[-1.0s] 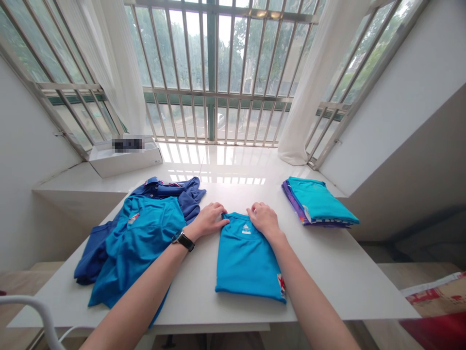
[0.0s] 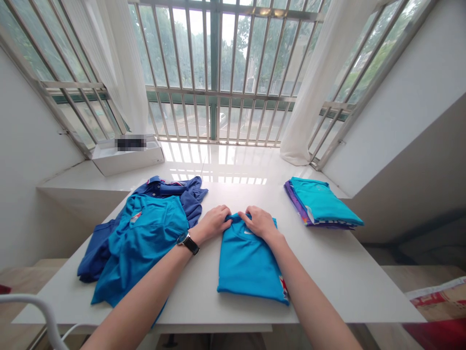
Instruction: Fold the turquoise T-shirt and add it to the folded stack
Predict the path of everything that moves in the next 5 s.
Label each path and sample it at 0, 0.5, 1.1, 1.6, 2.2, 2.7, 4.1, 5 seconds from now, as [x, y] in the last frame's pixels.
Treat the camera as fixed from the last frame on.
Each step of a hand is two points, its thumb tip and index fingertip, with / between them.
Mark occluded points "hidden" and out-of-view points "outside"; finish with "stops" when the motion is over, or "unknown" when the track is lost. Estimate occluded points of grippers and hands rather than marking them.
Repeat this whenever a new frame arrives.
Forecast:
folded turquoise T-shirt: [249, 258] [249, 258] [248, 258] [248, 259] [248, 259] [248, 259] [251, 249] [251, 246]
left hand: [230, 220]/[231, 218] [230, 221]/[231, 219] [231, 221]/[231, 219] [231, 221]/[232, 219] [232, 221]/[232, 219] [232, 221]/[232, 218] [250, 240]/[254, 226] [246, 232]/[250, 225]
right hand: [240, 213]/[246, 217] [239, 214]/[244, 218] [238, 215]/[243, 220] [238, 215]/[244, 221] [238, 216]/[244, 221] [238, 215]/[244, 220] [256, 200]/[260, 216] [275, 234]/[278, 227]

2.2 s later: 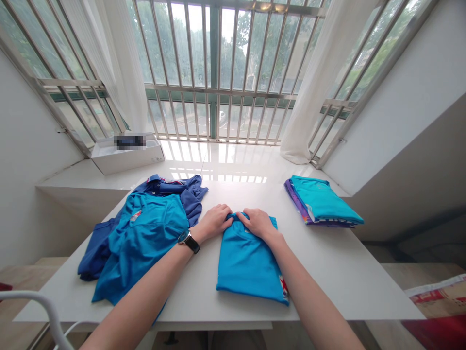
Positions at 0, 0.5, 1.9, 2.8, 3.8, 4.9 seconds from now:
folded turquoise T-shirt: [248, 257] [248, 257] [251, 247] [251, 245] [254, 248] [327, 200]
left hand: [232, 219]/[232, 217] [232, 219]/[232, 217] [250, 238]/[254, 224] [246, 230]/[250, 224] [247, 223]/[253, 224] unknown
right hand: [238, 214]/[244, 219] [238, 213]/[244, 219] [256, 198]/[260, 214] [276, 232]/[278, 225] [270, 236]/[260, 235] [336, 185]/[329, 186]

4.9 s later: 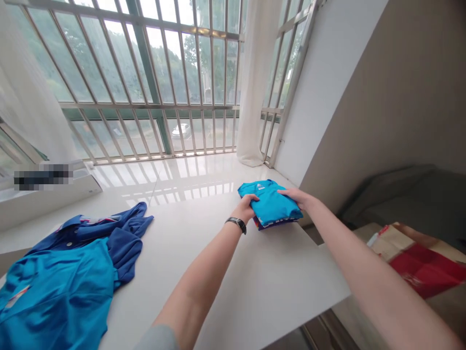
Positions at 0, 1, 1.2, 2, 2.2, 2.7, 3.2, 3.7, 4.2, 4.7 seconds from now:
folded turquoise T-shirt: [270, 201] [272, 199] [270, 198] [216, 236] [199, 245] [203, 242] stops
stack of folded shirts: [270, 216] [270, 216] [269, 211] [214, 255] [197, 263] [201, 258] stops
right hand: [275, 185]/[272, 187] [284, 193]/[284, 194] [277, 193]/[277, 193] [223, 236]/[230, 223] [217, 230]/[224, 224] [221, 206]/[221, 203] [222, 207]/[224, 207] [213, 212]/[218, 204] [214, 212]/[220, 202] [212, 219]/[219, 204]

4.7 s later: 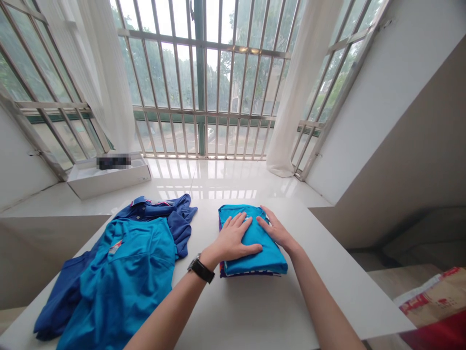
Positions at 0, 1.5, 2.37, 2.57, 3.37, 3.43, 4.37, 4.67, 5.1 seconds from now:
folded turquoise T-shirt: [250, 239] [258, 235] [268, 226] [268, 226] [301, 211] stops
stack of folded shirts: [250, 252] [257, 246] [267, 238] [268, 237] [300, 221] stops
turquoise marathon T-shirt: [125, 275] [125, 275] [125, 275] [125, 275] [125, 275] [125, 275] [120, 298] [112, 306] [175, 299]
left hand: [264, 249]/[254, 217] [243, 250]/[241, 246] [245, 223]/[241, 214] unknown
right hand: [258, 219]/[259, 207] [272, 230]/[272, 209] [280, 216]/[275, 211] [290, 218]/[282, 215] [328, 219]/[326, 222] [328, 219]/[326, 222] [340, 230]/[345, 228] [330, 242]/[329, 236] [236, 242]/[231, 241]

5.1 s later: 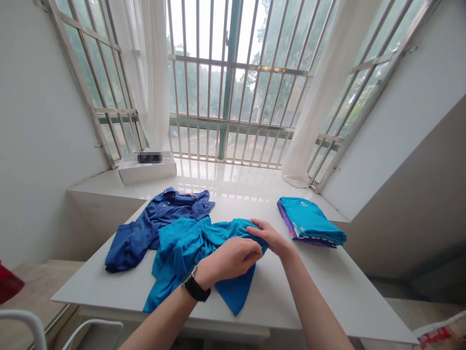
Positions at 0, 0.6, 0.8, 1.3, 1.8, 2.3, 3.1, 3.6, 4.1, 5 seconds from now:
turquoise marathon T-shirt: [202, 257] [221, 250] [227, 241] [225, 240] [223, 246] [225, 247] [226, 246] [230, 241] [220, 247] [222, 243]
left hand: [257, 250]/[263, 255] [233, 225]/[229, 224] [226, 206]/[226, 210] [218, 203]/[215, 200] [225, 212]/[224, 208] [226, 225]/[224, 225] [228, 222]/[228, 226] [219, 203]/[216, 203] [236, 221]/[237, 222] [221, 215]/[228, 215]
right hand: [249, 228]/[244, 228] [273, 208]/[272, 209] [282, 208]/[280, 208] [280, 207]/[278, 208] [279, 207]/[278, 208] [278, 211]/[277, 212] [284, 229]/[288, 240] [275, 207]/[272, 214] [239, 235]/[229, 226] [244, 229]/[241, 224]

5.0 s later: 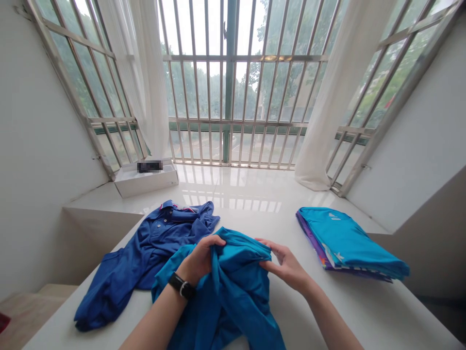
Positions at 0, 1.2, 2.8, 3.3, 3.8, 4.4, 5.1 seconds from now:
turquoise marathon T-shirt: [227, 291] [239, 282] hidden hidden outside [256, 318] [254, 304]
left hand: [226, 244]/[236, 242] [218, 224]/[219, 213] unknown
right hand: [258, 264]/[253, 254] [304, 233]/[290, 232] unknown

